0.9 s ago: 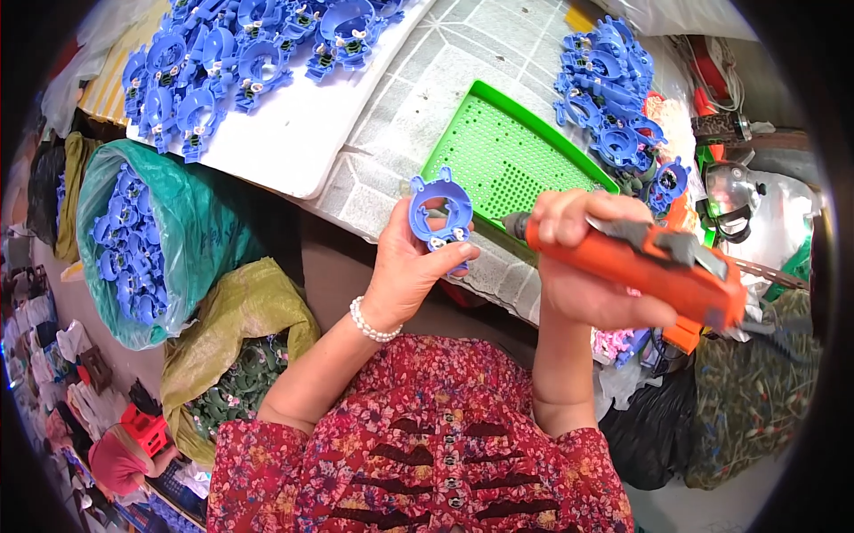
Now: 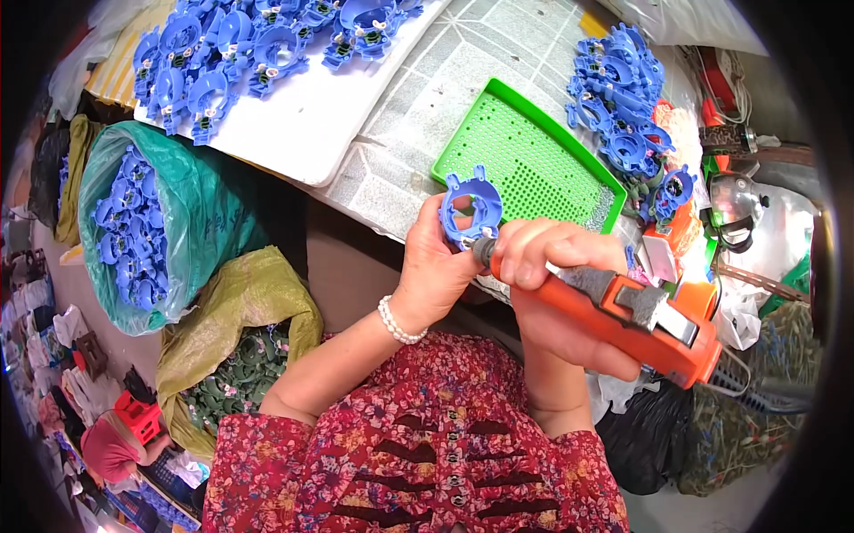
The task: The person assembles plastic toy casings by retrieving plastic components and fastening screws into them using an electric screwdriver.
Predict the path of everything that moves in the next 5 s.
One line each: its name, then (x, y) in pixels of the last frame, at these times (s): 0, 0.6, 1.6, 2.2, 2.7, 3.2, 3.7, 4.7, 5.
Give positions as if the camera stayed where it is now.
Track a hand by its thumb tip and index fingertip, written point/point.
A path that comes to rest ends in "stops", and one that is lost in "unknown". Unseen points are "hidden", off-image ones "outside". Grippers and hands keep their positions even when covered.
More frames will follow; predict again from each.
orange electric screwdriver: (617, 314) (641, 308) (611, 268) (616, 256) (622, 256) (614, 250) (616, 249) (622, 245) (629, 244)
blue plastic toy casing: (471, 213) (437, 192) hidden hidden hidden hidden hidden hidden hidden
blue plastic toy casing: (208, 103) (208, 103) (208, 103) (208, 103) (208, 103) (206, 106) (216, 117) (292, 115) (318, 119)
left hand: (503, 242)/(472, 200) (467, 229)/(440, 185) (166, 267)/(152, 257) (158, 270)/(155, 264) (154, 268)/(144, 260) (227, 123)/(203, 124) (226, 145)/(211, 146) (301, 129)/(271, 141) (324, 145)/(281, 112)
right hand: (615, 306)/(567, 249) (683, 389)/(643, 248) (658, 316)/(586, 216) (655, 300)/(584, 208) (654, 298)/(588, 211) (641, 292)/(574, 210) (639, 287)/(574, 209) (642, 283)/(582, 205) (649, 279)/(586, 202)

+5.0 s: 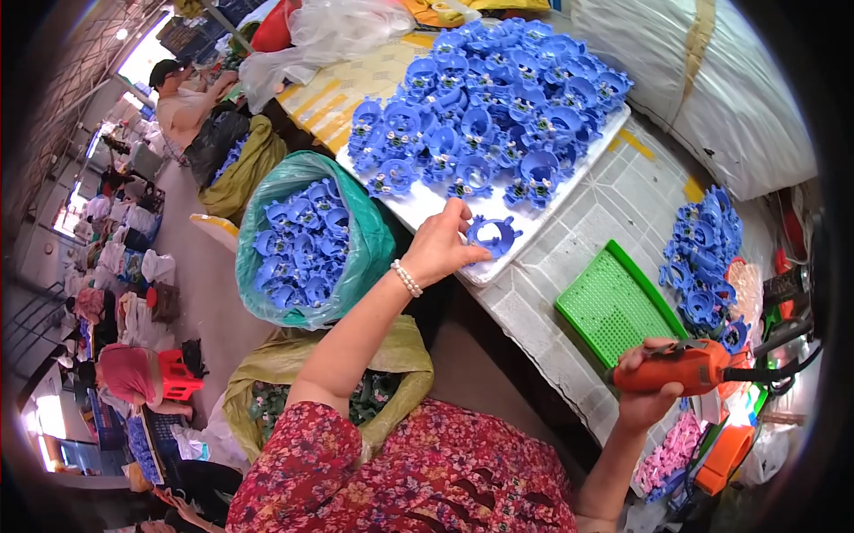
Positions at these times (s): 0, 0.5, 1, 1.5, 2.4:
orange electric screwdriver: (674, 368) (682, 358) (675, 320) (664, 318) (664, 316)
blue plastic toy casing: (491, 237) (485, 233) (546, 321) stops
left hand: (489, 257)/(465, 220) (487, 249)/(480, 225) (550, 341)/(553, 318) (557, 348)/(559, 320) (558, 345)/(558, 317)
right hand: (681, 390)/(652, 338) (685, 383)/(661, 330) (681, 342)/(649, 292) (669, 341)/(638, 290) (669, 339)/(639, 290)

